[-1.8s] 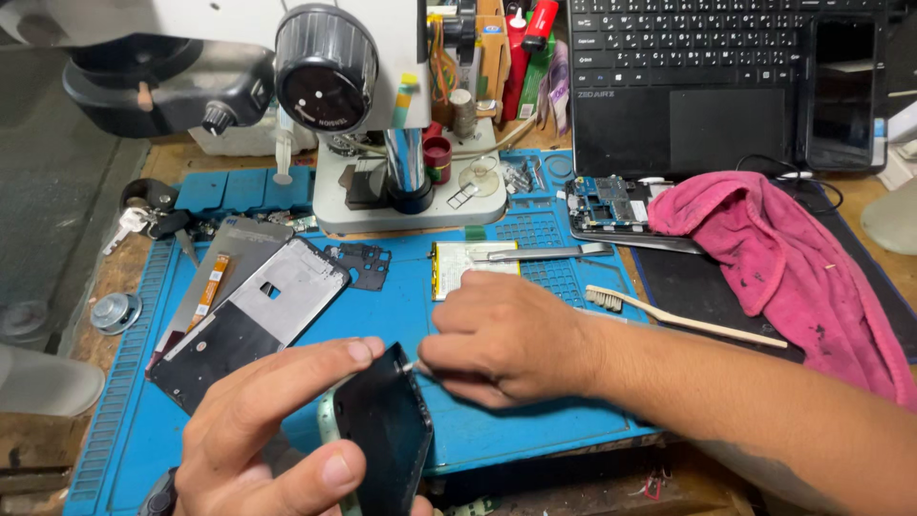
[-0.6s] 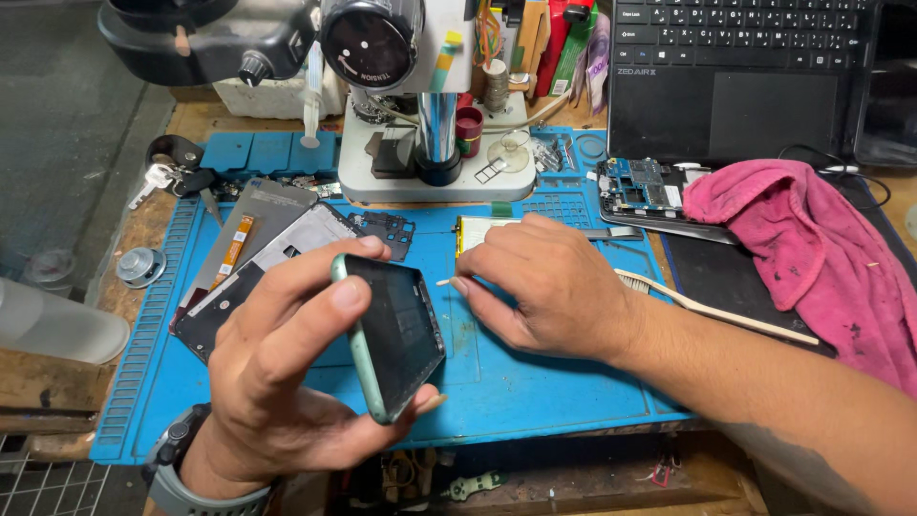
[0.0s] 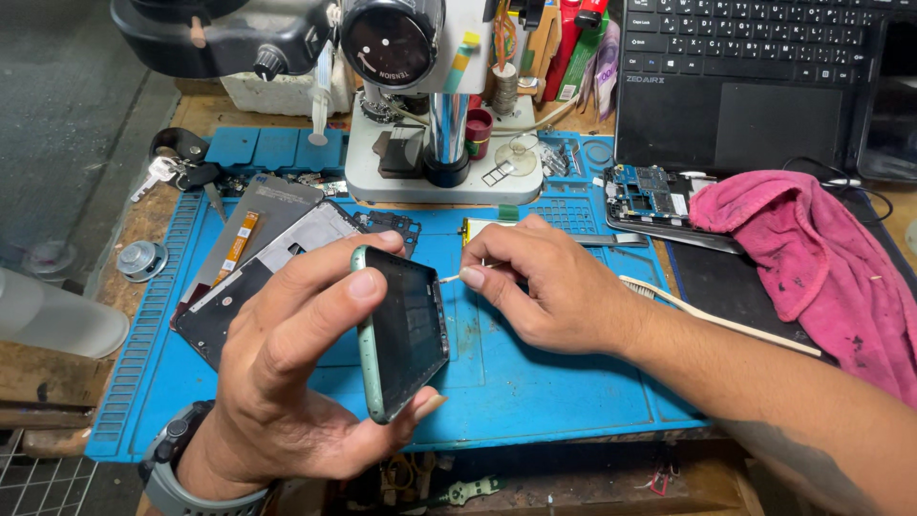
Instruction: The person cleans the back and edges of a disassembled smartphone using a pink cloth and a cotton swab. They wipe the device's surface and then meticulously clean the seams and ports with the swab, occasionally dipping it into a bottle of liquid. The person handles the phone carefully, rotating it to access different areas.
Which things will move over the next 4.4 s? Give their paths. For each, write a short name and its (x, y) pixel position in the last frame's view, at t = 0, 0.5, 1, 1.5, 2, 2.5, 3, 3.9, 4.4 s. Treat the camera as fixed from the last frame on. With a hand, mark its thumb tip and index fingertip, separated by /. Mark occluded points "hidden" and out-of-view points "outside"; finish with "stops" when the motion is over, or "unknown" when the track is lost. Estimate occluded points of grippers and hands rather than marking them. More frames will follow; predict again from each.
green smartphone housing with black interior: (401, 330) (405, 344) (408, 347) (414, 359) (413, 361) (411, 360) (408, 334) (418, 362) (406, 339)
white cotton swab: (458, 275) (457, 266) (448, 276) (447, 283) (446, 286) (461, 270) (448, 290) (446, 297) (458, 290)
left hand: (437, 391)/(371, 278) (441, 404)/(383, 296) (440, 409)/(397, 304) (451, 417)/(409, 324) (450, 418)/(413, 329) (447, 415)/(410, 320) (443, 402)/(392, 290) (456, 418)/(421, 334) (450, 399)/(394, 298)
right hand: (470, 281)/(473, 276) (464, 279)/(466, 268) (455, 292)/(458, 278) (457, 296)/(460, 281) (458, 299)/(461, 284) (466, 275)/(476, 268) (454, 301)/(460, 284) (453, 308)/(464, 290) (463, 295)/(475, 288)

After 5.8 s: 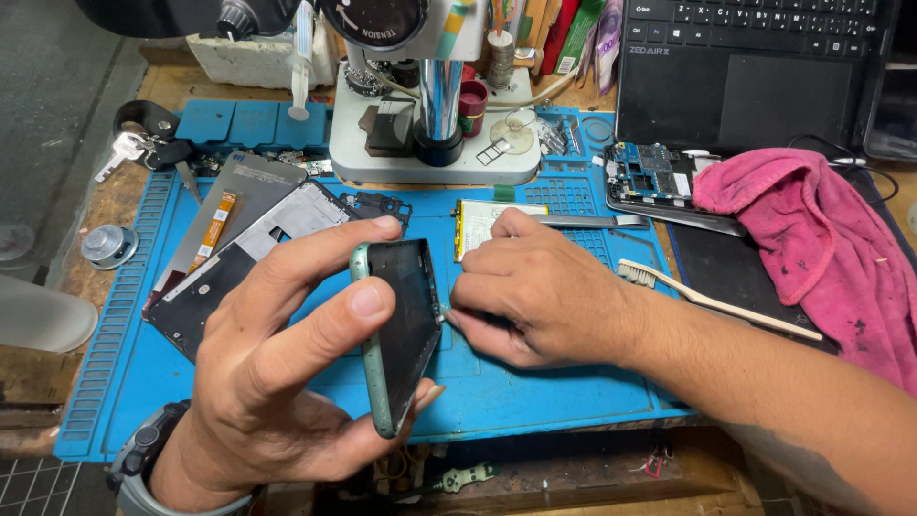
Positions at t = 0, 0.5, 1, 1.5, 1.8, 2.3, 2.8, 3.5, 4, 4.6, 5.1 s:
green smartphone housing with black interior: (398, 330) (398, 325) (399, 318) (407, 334) (400, 386) (413, 411) (426, 417) stops
white cotton swab: (446, 317) (444, 284) (442, 276) (449, 320) (453, 307) (447, 334) (446, 320) (448, 394) (449, 412) (448, 365) (448, 354)
left hand: (439, 394)/(384, 286) (440, 386)/(378, 278) (437, 381)/(374, 272) (449, 396)/(393, 293) (414, 459)/(374, 377) (446, 456)/(390, 449) (448, 446)/(414, 469) (448, 455)/(413, 466) (469, 505)/(421, 471) (473, 512)/(417, 471) (465, 507)/(416, 465)
right hand: (457, 320)/(477, 309) (450, 298)/(472, 293) (448, 290)/(466, 280) (460, 327)/(476, 316) (466, 322)/(476, 313) (457, 344)/(480, 332) (458, 343)/(488, 334) (467, 397)/(492, 379) (469, 403)/(498, 386) (464, 382)/(495, 366) (461, 358)/(490, 346)

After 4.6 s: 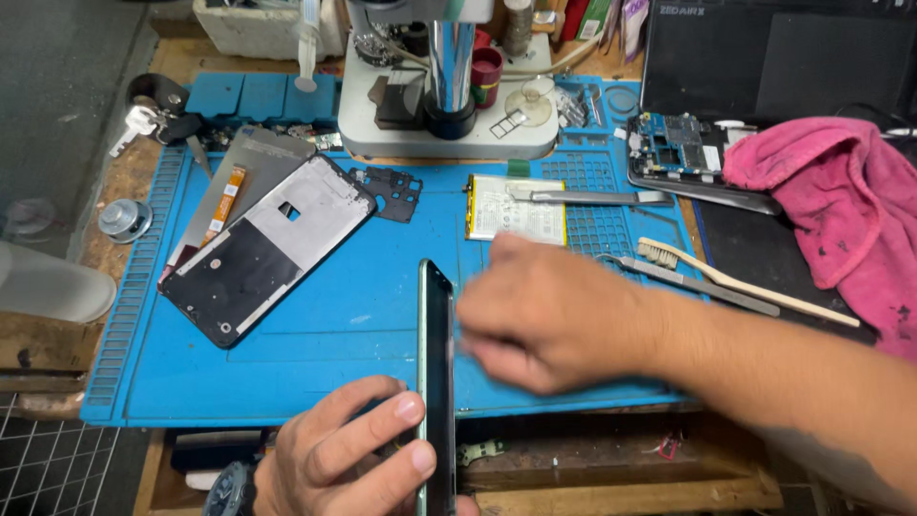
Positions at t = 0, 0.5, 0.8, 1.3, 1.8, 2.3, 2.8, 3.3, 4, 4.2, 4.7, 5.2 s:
green smartphone housing with black interior: (437, 394) (441, 395) (440, 389) (432, 320) (409, 260) (409, 296) (409, 308) (412, 338) (396, 275) (395, 279) (399, 284) (388, 257)
white cotton swab: (457, 345) (457, 334) (457, 284) (486, 195) (468, 217) (465, 264) (465, 233) (471, 263) (468, 227) (465, 229) (467, 253) (470, 266)
left hand: (481, 491)/(425, 450) (473, 486)/(423, 443) (480, 489)/(430, 443) (472, 426)/(381, 243) (439, 347)/(345, 142) (445, 383)/(362, 194) (450, 402)/(365, 221) (451, 436)/(386, 264) (427, 361)/(341, 167) (431, 364)/(340, 171) (437, 362)/(347, 174) (348, 241)/(313, 109)
right hand: (473, 362)/(504, 347) (470, 339)/(500, 326) (469, 308)/(499, 295) (498, 209)/(502, 199) (501, 234)/(476, 213) (482, 277)/(475, 258) (478, 257)/(473, 238) (481, 268)/(484, 255) (481, 244)/(478, 224) (478, 248)/(478, 228) (480, 263)/(482, 249) (483, 269)/(485, 257)

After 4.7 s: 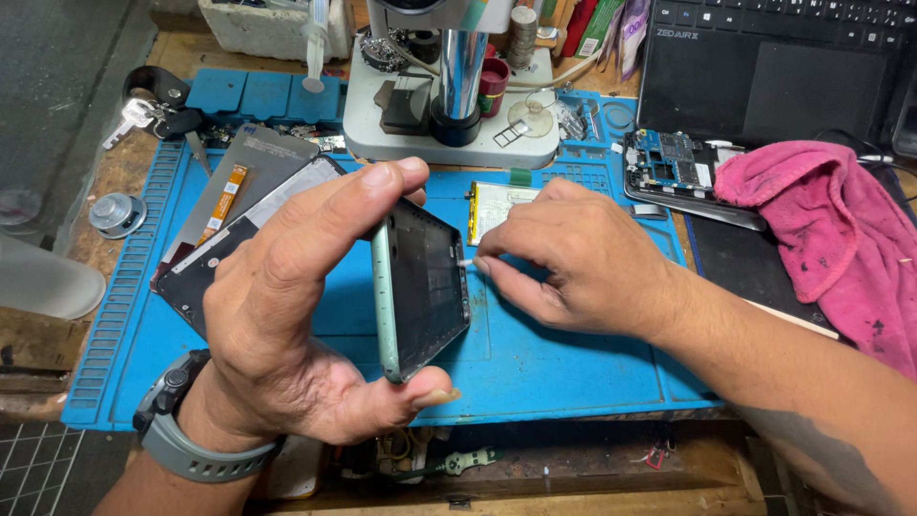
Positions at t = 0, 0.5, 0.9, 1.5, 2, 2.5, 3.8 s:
green smartphone housing with black interior: (420, 290) (405, 262) (405, 277) (406, 278) (409, 279) (417, 284) (414, 287)
white cotton swab: (473, 261) (476, 273) (453, 292) (445, 284) (437, 262) (440, 261) (464, 325)
left hand: (453, 369)/(375, 178) (371, 244)/(334, 112) (362, 207)/(367, 130) (386, 245)/(368, 129) (391, 250)/(372, 130) (397, 261)/(373, 131) (394, 268)/(374, 138)
right hand: (485, 272)/(488, 258) (489, 277)/(493, 265) (466, 298)/(474, 287) (458, 287)/(465, 279) (450, 285)/(461, 273) (457, 279)/(459, 262) (478, 340)/(501, 328)

